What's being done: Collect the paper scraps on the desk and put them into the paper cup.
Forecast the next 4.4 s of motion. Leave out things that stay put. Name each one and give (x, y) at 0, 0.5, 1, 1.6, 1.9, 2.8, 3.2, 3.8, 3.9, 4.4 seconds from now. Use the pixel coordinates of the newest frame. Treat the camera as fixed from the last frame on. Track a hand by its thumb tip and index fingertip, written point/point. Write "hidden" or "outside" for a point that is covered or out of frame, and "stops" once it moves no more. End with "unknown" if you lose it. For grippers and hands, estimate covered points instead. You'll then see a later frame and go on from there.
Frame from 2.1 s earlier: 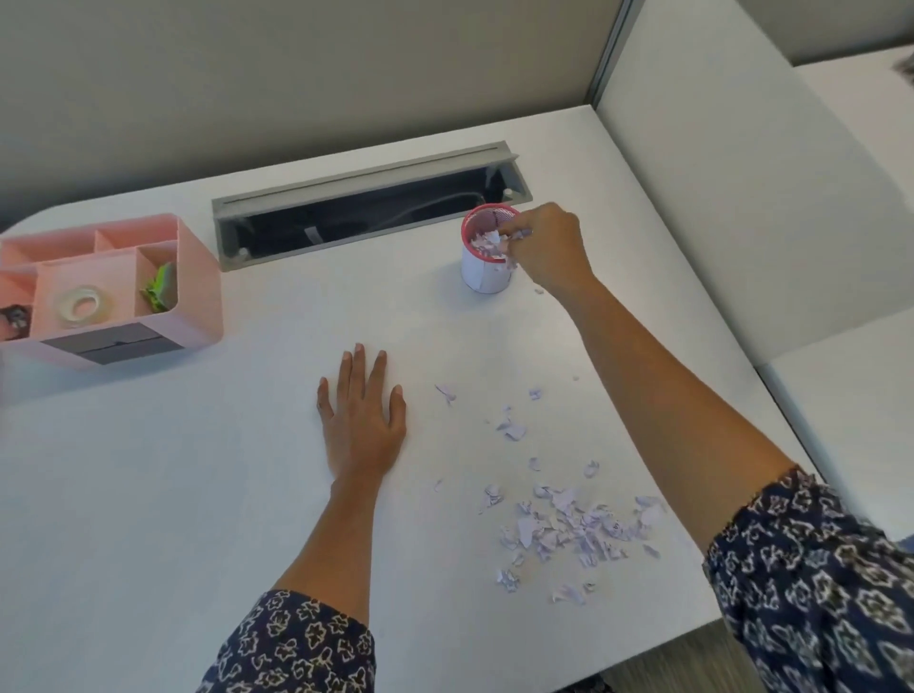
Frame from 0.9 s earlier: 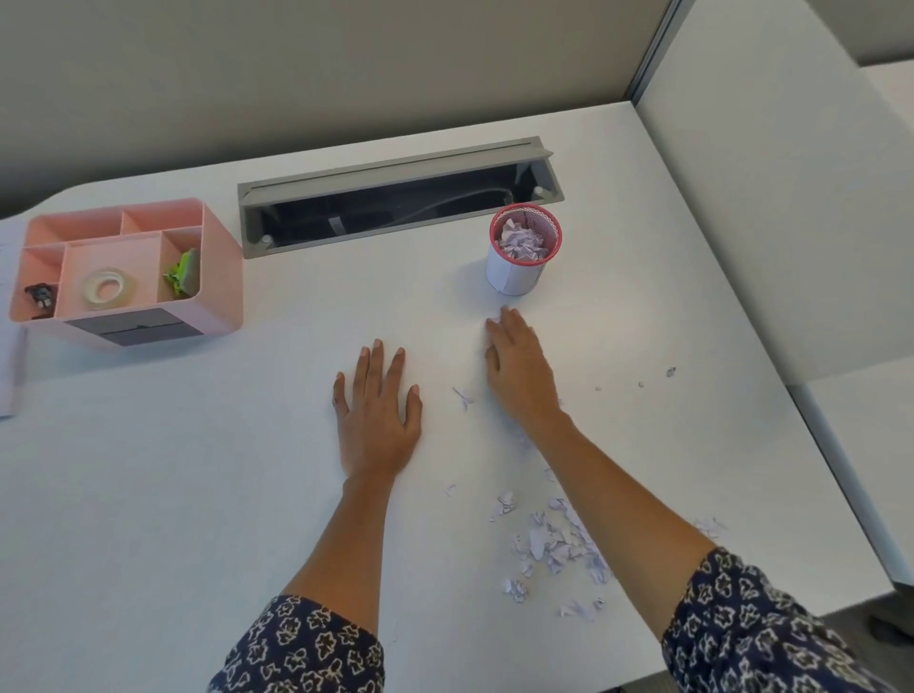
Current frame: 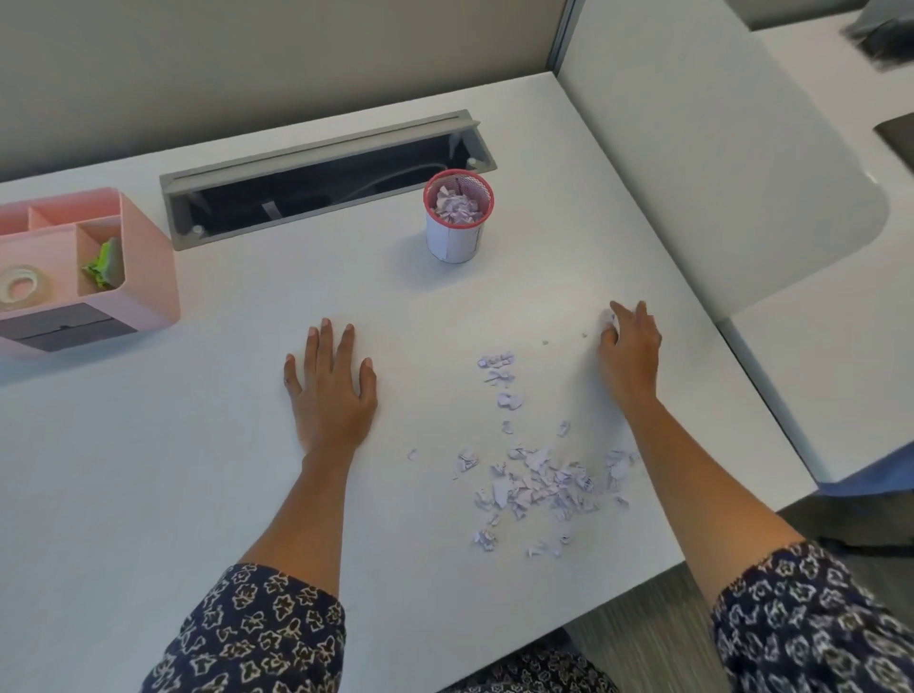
pile of white paper scraps: (540, 486) (540, 486) (540, 486) (540, 486) (540, 486) (540, 486) (540, 486) (584, 517) (612, 514) (557, 505)
small bunch of white paper scraps: (501, 377) (509, 407) (515, 431) (514, 338) (473, 216) (457, 205) hidden hidden hidden hidden
left hand: (358, 365)/(342, 332) (360, 365)/(343, 332) (358, 365)/(341, 332) (359, 365)/(343, 330) (360, 364)/(343, 330) (360, 364)/(344, 330) (359, 366)/(342, 333) (362, 412)/(344, 372) stops
right hand: (614, 330)/(610, 306) (484, 407)/(471, 377) (536, 446)/(513, 433) (506, 324)/(501, 315) (470, 205)/(470, 198) (557, 295)/(545, 284) (475, 398)/(484, 369) (456, 502)/(494, 424) (494, 475)/(534, 410) (551, 518)/(599, 449)

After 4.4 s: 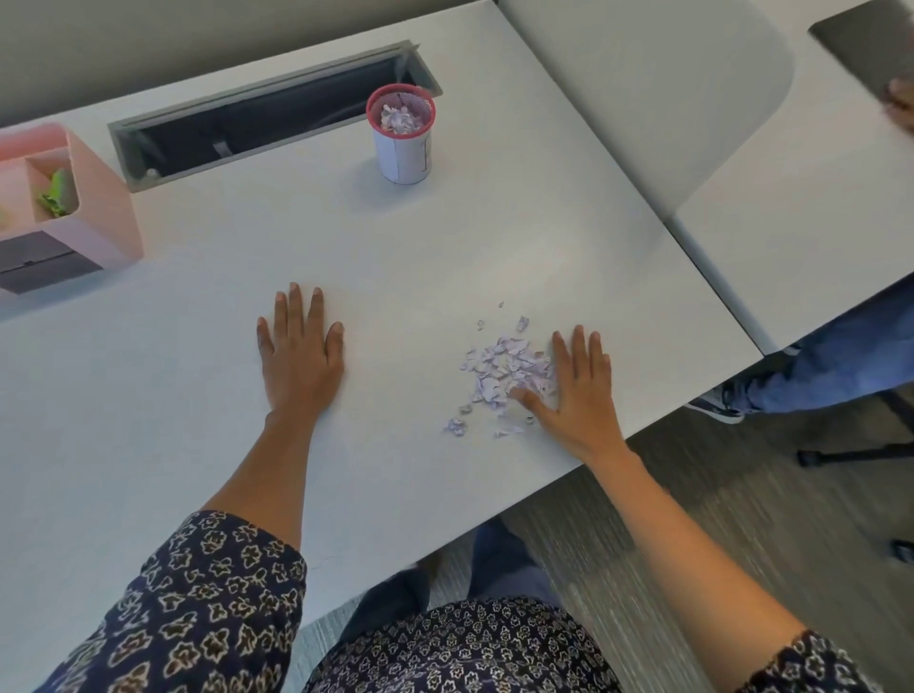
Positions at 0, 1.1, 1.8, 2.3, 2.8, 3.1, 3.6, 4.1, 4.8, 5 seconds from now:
pile of white paper scraps: (511, 372) (454, 241) (441, 230) (447, 231) (447, 231) (447, 231) (447, 244) (473, 260) (482, 278) (482, 278)
handful of white paper scraps: hidden hidden (448, 252) (465, 214) (392, 97) (395, 114) (401, 116) (401, 116) hidden hidden
pinch of white paper scraps: hidden hidden hidden hidden hidden hidden (434, 228) (439, 268) (415, 100) (392, 111)
left hand: (329, 327)/(309, 294) (347, 268)/(320, 242) stops
right hand: (512, 395)/(556, 336) (420, 274)/(464, 231) (458, 268)/(439, 257) (467, 200)/(458, 188) (387, 79)/(395, 73) (391, 86)/(395, 74) (424, 236)/(433, 210) (465, 283)/(440, 279) (412, 98)/(413, 90) (384, 113)/(400, 93)

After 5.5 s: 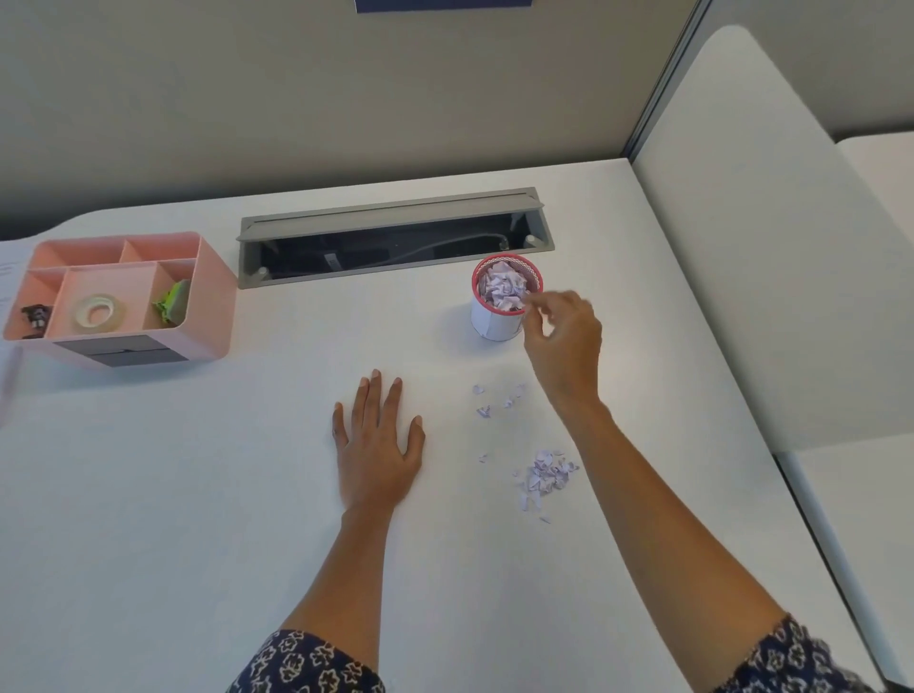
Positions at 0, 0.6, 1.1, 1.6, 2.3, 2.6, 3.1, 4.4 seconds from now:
pile of white paper scraps: (547, 473) (550, 469) (550, 479) (542, 501) (531, 530) (555, 490) (521, 299) (507, 288)
right hand: (533, 306)/(530, 293) (494, 471)/(475, 450) (544, 518)/(584, 460) (499, 472)/(513, 431) (565, 547)/(532, 525) (559, 496)/(549, 480) (520, 299)/(522, 284) (535, 467)/(520, 433)

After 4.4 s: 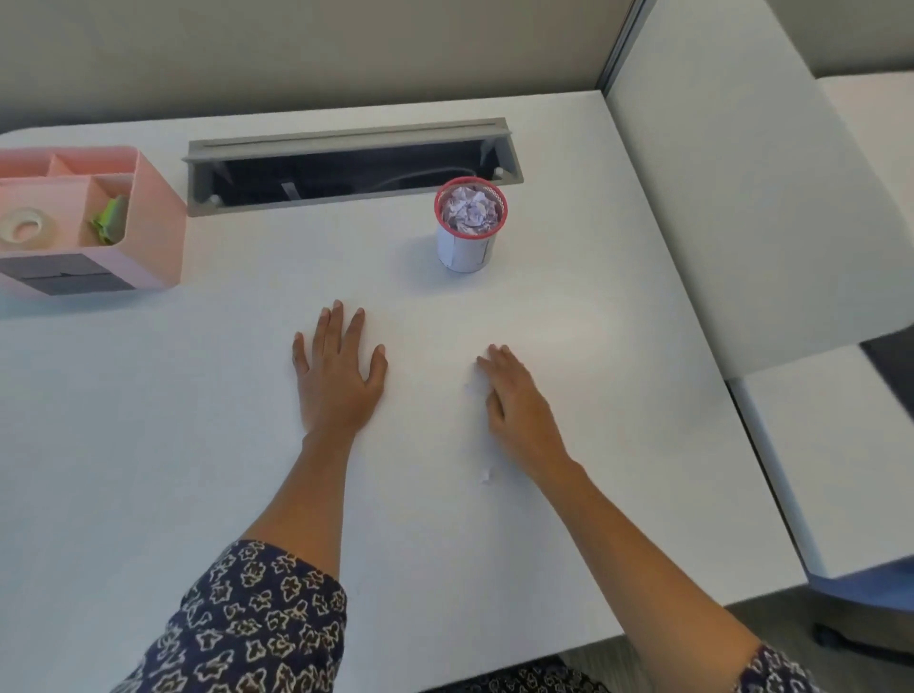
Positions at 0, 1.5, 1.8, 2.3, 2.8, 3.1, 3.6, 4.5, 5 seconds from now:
left hand: (372, 350)/(353, 316) (366, 387)/(348, 348) stops
right hand: (497, 392)/(483, 362) (502, 299)/(502, 287) (473, 183)/(474, 178) (500, 188)/(485, 178) (501, 406)/(508, 376) (489, 410)/(504, 378) (510, 346)/(494, 315) (511, 218)/(511, 214) (521, 333)/(523, 324)

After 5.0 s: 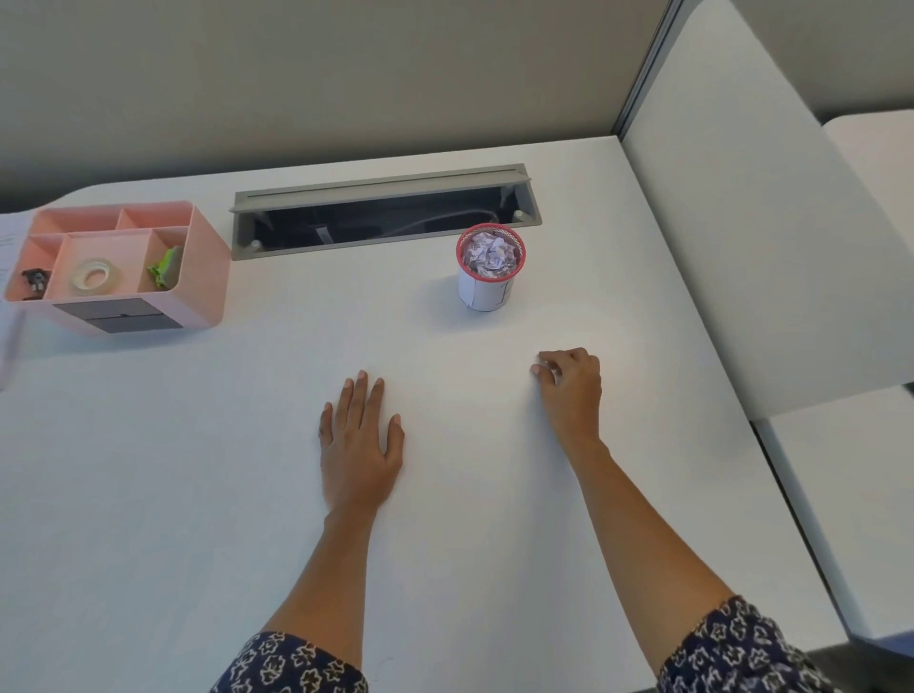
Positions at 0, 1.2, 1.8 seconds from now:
left hand: (389, 421)/(375, 383) (390, 422)/(377, 384) (377, 458)/(360, 409)
right hand: (540, 371)/(541, 361) (502, 259)/(507, 246) (457, 464)/(461, 428)

